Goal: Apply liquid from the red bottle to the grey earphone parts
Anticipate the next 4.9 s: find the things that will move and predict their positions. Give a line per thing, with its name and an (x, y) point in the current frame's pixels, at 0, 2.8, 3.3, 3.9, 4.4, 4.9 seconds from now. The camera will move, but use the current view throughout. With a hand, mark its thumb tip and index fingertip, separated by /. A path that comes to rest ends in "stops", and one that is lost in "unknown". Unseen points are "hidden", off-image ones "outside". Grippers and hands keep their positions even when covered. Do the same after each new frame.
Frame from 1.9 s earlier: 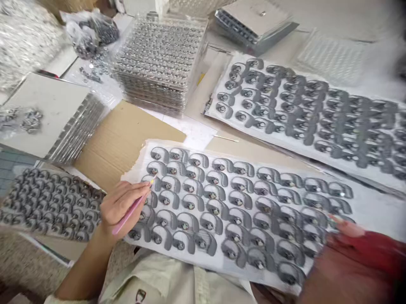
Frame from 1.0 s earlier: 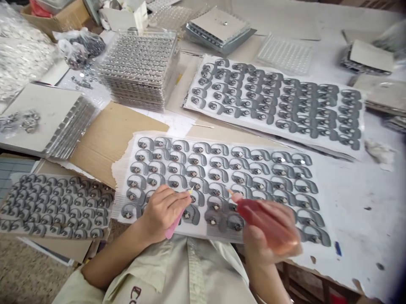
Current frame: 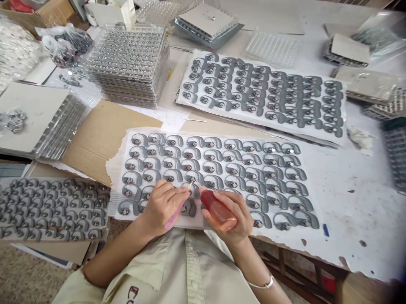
red squeeze bottle: (218, 209) hidden hidden (312, 189) (256, 199) (243, 202)
pink tweezers: (177, 210) (61, 246) (173, 235) (202, 226) (207, 224) (207, 223)
left hand: (182, 197)/(191, 196) (92, 226)/(93, 215) (198, 220)/(207, 211) (208, 210)/(216, 208) (212, 205)/(216, 205) (212, 205)/(214, 205)

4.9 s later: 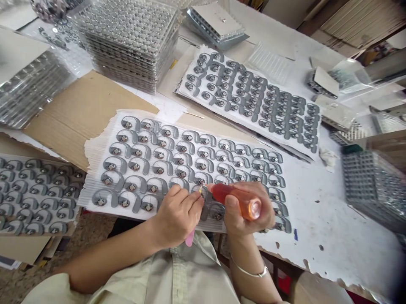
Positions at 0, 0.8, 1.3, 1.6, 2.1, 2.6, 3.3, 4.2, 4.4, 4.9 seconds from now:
pink tweezers: (194, 220) (194, 220) (194, 219) (194, 219) (194, 220) (194, 219) (193, 219) (191, 215) (190, 216) (187, 211)
right hand: (224, 194)/(241, 187) (222, 191)/(235, 187) (223, 191)/(235, 187) (224, 191)/(237, 188) (231, 190)/(245, 187) (229, 189)/(239, 188) (229, 191)/(244, 191) (226, 192)/(243, 193) stops

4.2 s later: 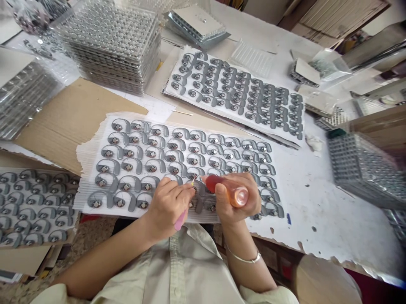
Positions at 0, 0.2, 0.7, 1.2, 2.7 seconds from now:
pink tweezers: (184, 208) (183, 209) (181, 204) (177, 194) (176, 187)
left hand: (190, 191)/(196, 195) (189, 191)/(196, 195) (187, 191)/(194, 193) (190, 186)/(191, 190) (189, 183)/(190, 186)

